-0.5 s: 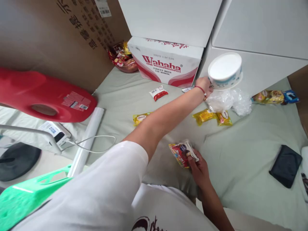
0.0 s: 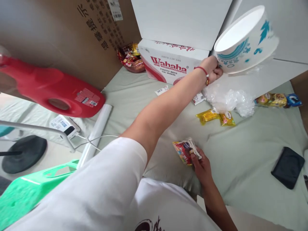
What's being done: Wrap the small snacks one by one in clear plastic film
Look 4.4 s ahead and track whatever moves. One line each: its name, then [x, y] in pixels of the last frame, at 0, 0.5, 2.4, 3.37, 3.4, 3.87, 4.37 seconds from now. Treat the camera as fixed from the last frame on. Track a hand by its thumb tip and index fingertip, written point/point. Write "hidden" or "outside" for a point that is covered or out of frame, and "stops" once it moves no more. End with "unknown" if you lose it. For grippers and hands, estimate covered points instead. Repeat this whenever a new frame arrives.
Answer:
white paper cup with teal pattern: [245, 42] [242, 67] [187, 131] stops
pink translucent plastic bowl: [132, 62] [132, 62] [131, 61] [119, 101] [125, 98] [161, 77] [244, 148]
film-wrapped red and white snack bundle: [187, 151] [186, 154] [183, 156] [183, 158] [183, 158] [181, 158] [226, 146]
heap of assorted snack packets: [129, 52] [129, 52] [132, 53] [143, 89] [152, 89] [172, 96] [172, 96]
left hand: [225, 43]/[223, 65] [219, 58]/[219, 76] [174, 172]/[182, 166] [177, 169]/[184, 163] [177, 169]/[184, 163] [176, 170]/[184, 162] [173, 156]/[170, 142]
right hand: [191, 153]/[189, 147] [191, 154]/[188, 148] [130, 69]/[131, 64] [142, 109]/[142, 109] [148, 106]/[150, 105] [185, 95]/[190, 98] [264, 195]/[262, 176]

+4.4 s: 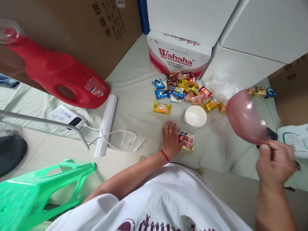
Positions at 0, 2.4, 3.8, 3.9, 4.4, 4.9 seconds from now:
pink translucent plastic bowl: [247, 118] [225, 127] stops
yellow cake packet: [254, 92] [273, 102] [216, 120] [216, 121] [214, 122] [212, 123]
pale yellow cookie packet: [261, 92] [261, 92] [270, 98] [261, 105] [224, 117] [224, 117]
left hand: [183, 139]/[180, 128] [189, 140]/[191, 142] [216, 128]/[218, 123] [216, 127]/[217, 123] [222, 125]/[226, 117] [195, 131]/[201, 132]
right hand: [259, 149]/[259, 136] [266, 105]/[269, 100] [262, 101]/[270, 91] [254, 110]/[258, 97] [243, 111]/[241, 100] [260, 97]/[274, 92]

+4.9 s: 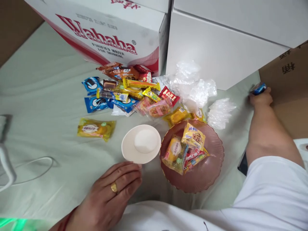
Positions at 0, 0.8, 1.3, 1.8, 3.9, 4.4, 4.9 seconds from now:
pink translucent plastic bowl: [192, 156] [192, 156] [192, 156] [213, 161] [258, 116] stops
yellow cake packet: [174, 153] [174, 153] [174, 153] [194, 161] [246, 106] stops
pale yellow cookie packet: [193, 136] [193, 136] [193, 136] [213, 146] [263, 110] stops
blue cookie packet: [259, 89] [211, 151] [210, 172] [233, 177] [270, 126] stops
clear plastic film piece: hidden hidden hidden hidden [215, 117] [206, 121] [130, 187]
left hand: [131, 187]/[145, 183] [130, 211]/[144, 211] [97, 222]/[111, 220] [96, 217]/[107, 220] [94, 191]/[101, 191] [89, 196]/[102, 192] [113, 194]/[120, 184]
right hand: [248, 98]/[265, 90] [218, 164]/[216, 145] [217, 193]/[214, 173] [217, 209]/[212, 206] [210, 126]/[210, 124] [199, 129]/[202, 127] [144, 183]/[148, 176]

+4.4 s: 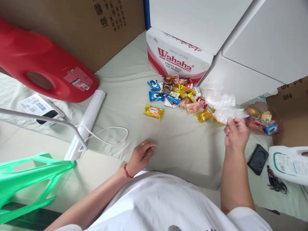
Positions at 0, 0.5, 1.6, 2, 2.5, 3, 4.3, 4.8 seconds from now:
clear plastic film piece: [231, 115] [179, 147] [184, 150] [176, 139] [172, 131] [177, 134] [177, 137] [176, 146]
left hand: [154, 147]/[158, 149] [176, 144]/[170, 146] [180, 147]/[176, 148] [170, 140]/[169, 143] [162, 139]/[158, 131] [168, 128]/[164, 134] [171, 141]/[165, 146] [174, 150]/[171, 139]
right hand: [226, 119]/[227, 120] [188, 147]/[186, 146] [194, 143]/[195, 143] [198, 140]/[188, 146] [179, 147]/[178, 146] [199, 153]/[201, 138] [200, 153]/[201, 146] [187, 142]/[189, 139]

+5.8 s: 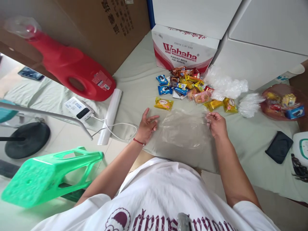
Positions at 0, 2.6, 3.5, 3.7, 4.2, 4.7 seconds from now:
clear plastic film piece: [185, 128] [116, 151] stops
clear plastic film piece: hidden [202, 121] [204, 133] [199, 135] [192, 131] [198, 128]
left hand: [159, 120]/[150, 108] [139, 156]/[137, 157] [192, 129]/[191, 135] [191, 128]/[189, 129] [190, 123]/[187, 130] [184, 128]/[180, 129]
right hand: [206, 115]/[208, 115] [211, 120]/[208, 120] [215, 138]/[215, 139] [212, 141]/[210, 141] [196, 140]/[195, 137] [209, 132]/[209, 133]

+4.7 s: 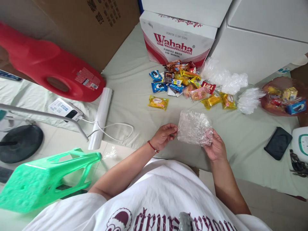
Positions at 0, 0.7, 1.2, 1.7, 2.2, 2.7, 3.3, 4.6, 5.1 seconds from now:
clear plastic film piece: [195, 128] [193, 127] [188, 128] [185, 130] [179, 134] [186, 132] [174, 137] [184, 128] [183, 131]
left hand: [180, 129]/[175, 129] [176, 121]/[173, 126] [169, 126]/[166, 126] [175, 121]/[170, 125] [154, 116]/[154, 121] [183, 132]/[178, 114] [144, 134]/[134, 125] [162, 109]/[161, 115] [154, 110]/[154, 111]
right hand: [206, 132]/[207, 132] [209, 132]/[211, 132] [207, 120]/[206, 117] [178, 127]/[174, 128] [204, 159]/[199, 153] [193, 122]/[191, 122] [195, 116]/[195, 117] [212, 116]/[213, 115] [203, 168]/[197, 161]

